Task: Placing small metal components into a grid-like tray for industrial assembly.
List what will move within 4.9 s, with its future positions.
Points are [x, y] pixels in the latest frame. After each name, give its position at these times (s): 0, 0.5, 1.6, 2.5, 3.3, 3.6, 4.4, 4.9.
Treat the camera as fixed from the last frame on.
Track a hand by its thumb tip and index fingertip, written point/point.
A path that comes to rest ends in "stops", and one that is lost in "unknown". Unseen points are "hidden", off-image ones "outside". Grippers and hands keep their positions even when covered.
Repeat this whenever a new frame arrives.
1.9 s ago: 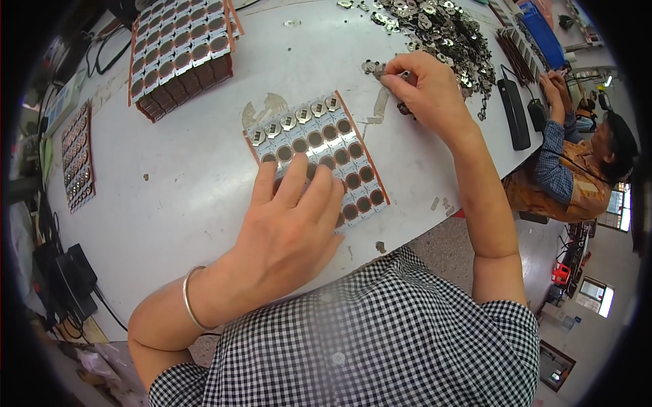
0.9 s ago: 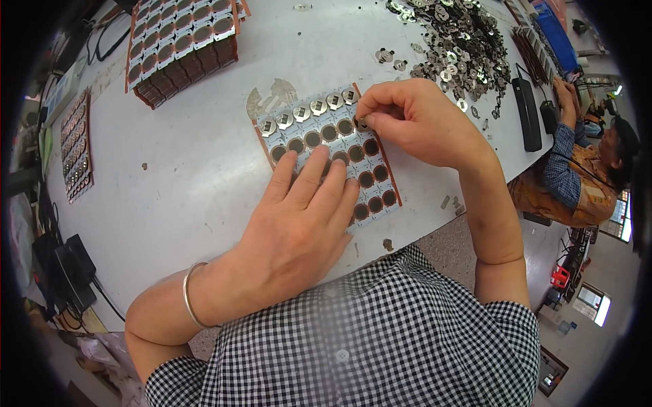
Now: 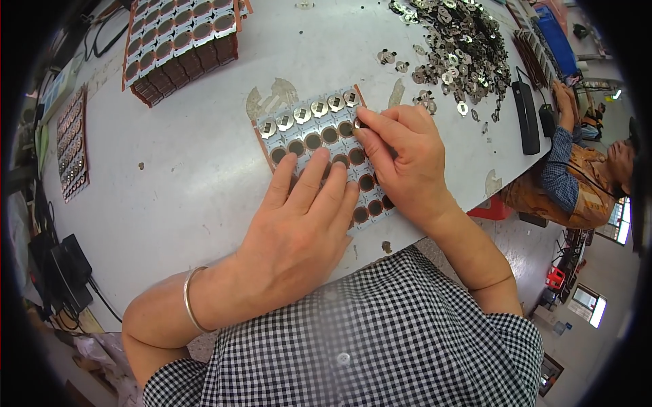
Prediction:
small silver metal disc: [386, 57] [386, 57] [375, 87] [346, 128] stops
small silver metal disc: hidden hidden hidden hidden hidden [404, 65] [375, 75] [372, 69]
right hand: [362, 133]/[359, 110] [396, 61]/[399, 42] [382, 88]/[373, 75] [351, 127]/[349, 114] [354, 131]/[353, 111] [406, 66]/[403, 49] [382, 69]/[383, 65] [380, 62]/[382, 75]

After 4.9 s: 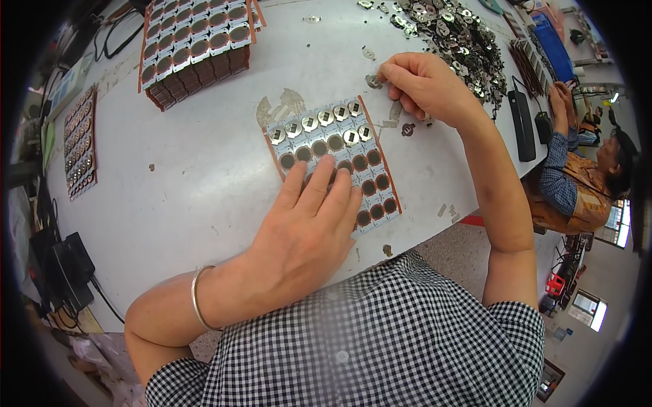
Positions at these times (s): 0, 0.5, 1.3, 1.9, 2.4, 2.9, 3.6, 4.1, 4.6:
small silver metal disc: [374, 81] [352, 136] [334, 145] [343, 144] stops
small silver metal disc: hidden hidden hidden [428, 114] [393, 125] [322, 114] [311, 68] [332, 150] [332, 146]
left hand: [339, 240]/[354, 191] [340, 238]/[353, 194] [338, 241]/[353, 195] [334, 242]/[353, 197] [338, 242]/[352, 203] [343, 238]/[351, 203] [342, 238]/[351, 204] [348, 239]/[358, 205] [349, 239]/[361, 206]
right hand: [381, 74]/[383, 86] [357, 128]/[350, 127] [345, 149]/[342, 131] [420, 133]/[419, 115] [397, 122]/[393, 116] [336, 113]/[329, 106] [329, 70]/[318, 59] [342, 142]/[337, 136] [345, 144]/[342, 130]

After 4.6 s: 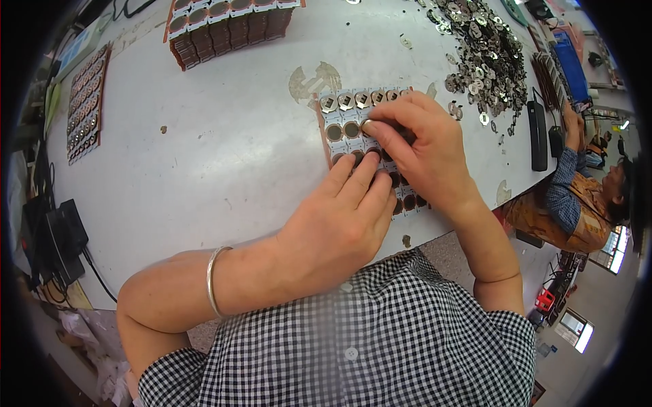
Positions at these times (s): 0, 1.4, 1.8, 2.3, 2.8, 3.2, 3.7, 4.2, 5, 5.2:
small silver metal disc: hidden [408, 59] [414, 75] [352, 128] [350, 129] stops
small silver metal disc: hidden hidden hidden hidden hidden hidden hidden [452, 84] [342, 132] [338, 134]
right hand: [373, 128]/[373, 113] [410, 60]/[408, 50] [416, 79]/[411, 72] [358, 124]/[355, 116] [360, 131]/[358, 115] [354, 140]/[355, 121] [393, 128]/[392, 101] [458, 96]/[455, 88] [359, 135]/[346, 128] [350, 124]/[340, 118]

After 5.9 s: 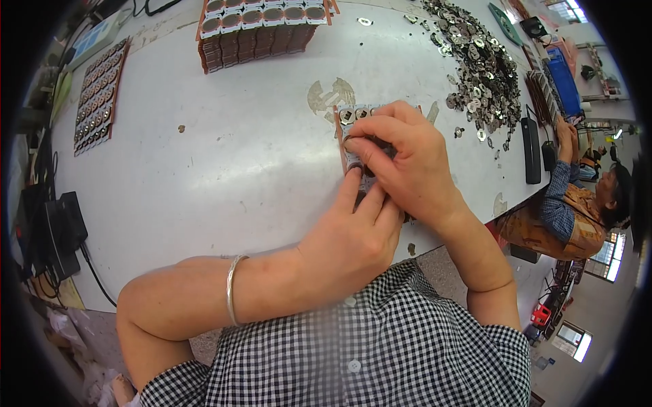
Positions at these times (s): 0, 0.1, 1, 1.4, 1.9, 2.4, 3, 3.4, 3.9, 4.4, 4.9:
grid tray with orange edges: [385, 166] [383, 162] [383, 162] [383, 162] [383, 162] [383, 162] [382, 158] [381, 159] [381, 159] [381, 159] [382, 189]
small silver metal disc: [458, 132] [458, 132] [458, 132] [456, 129] [448, 127] [447, 131] [417, 154] [416, 156] [416, 156] [423, 188] [423, 188]
right hand: [356, 141]/[359, 126] [355, 143]/[359, 126] [351, 158]/[350, 138] [457, 134]/[458, 126] [451, 129]/[451, 122] [447, 138]/[447, 127] [417, 155]/[416, 146] [416, 161]/[417, 149] [415, 166]/[419, 150] [457, 106]/[458, 89] [436, 55]/[430, 48]

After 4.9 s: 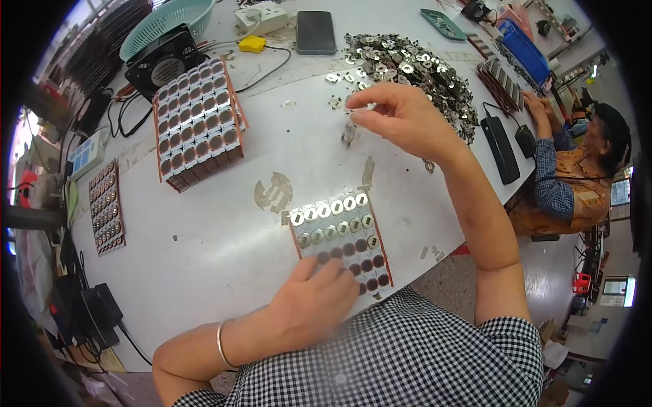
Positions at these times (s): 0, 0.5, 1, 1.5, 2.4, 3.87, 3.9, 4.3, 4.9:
grid tray with orange edges: [340, 249] [341, 247] [341, 247] [341, 247] [342, 247] [335, 232] stops
small silver metal disc: hidden [344, 142] [345, 140] [396, 174] [383, 210] [357, 223] stops
small silver metal disc: [348, 132] [344, 158] stops
small silver metal disc: [346, 139] [330, 168] stops
left hand: [339, 301]/[350, 287] [345, 302]/[358, 269] unknown
right hand: [359, 111]/[354, 104] [361, 161]/[358, 141] [354, 142]/[351, 134] [406, 176]/[404, 177] [386, 208]/[377, 207] [361, 229]/[360, 214] [361, 229]/[360, 215] [362, 231]/[361, 216] [372, 151]/[367, 144]

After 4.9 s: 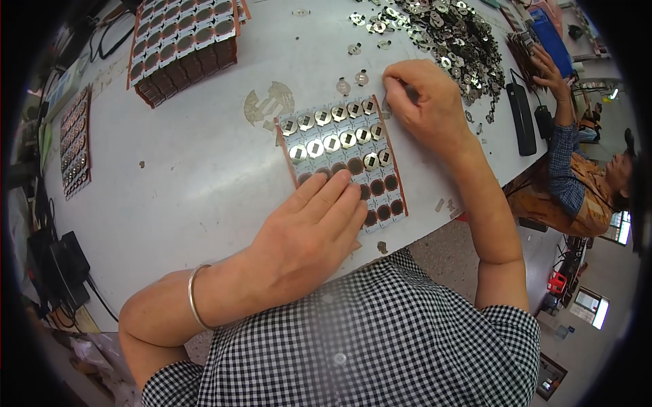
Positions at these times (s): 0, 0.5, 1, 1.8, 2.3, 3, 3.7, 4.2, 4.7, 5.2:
small silver metal disc: [386, 81] [385, 126] [352, 168] [354, 165] stops
small silver metal disc: [362, 78] [362, 78] [362, 78] [362, 78] [362, 76] [357, 163] [341, 166] [340, 168] stops
left hand: [344, 246]/[360, 208] [343, 247]/[358, 208] [343, 244]/[358, 210] [343, 240]/[326, 166] [343, 243]/[325, 171] [335, 231]/[327, 150] [335, 216]/[306, 126] [336, 218]/[304, 125] stops
right hand: [392, 80]/[387, 71] [390, 122]/[380, 114] [363, 164]/[355, 152] [359, 173]/[356, 154] [364, 74]/[360, 63] [360, 163]/[353, 155] [351, 171]/[347, 155] [346, 179]/[345, 162] [350, 86]/[341, 73] [341, 80]/[339, 71]

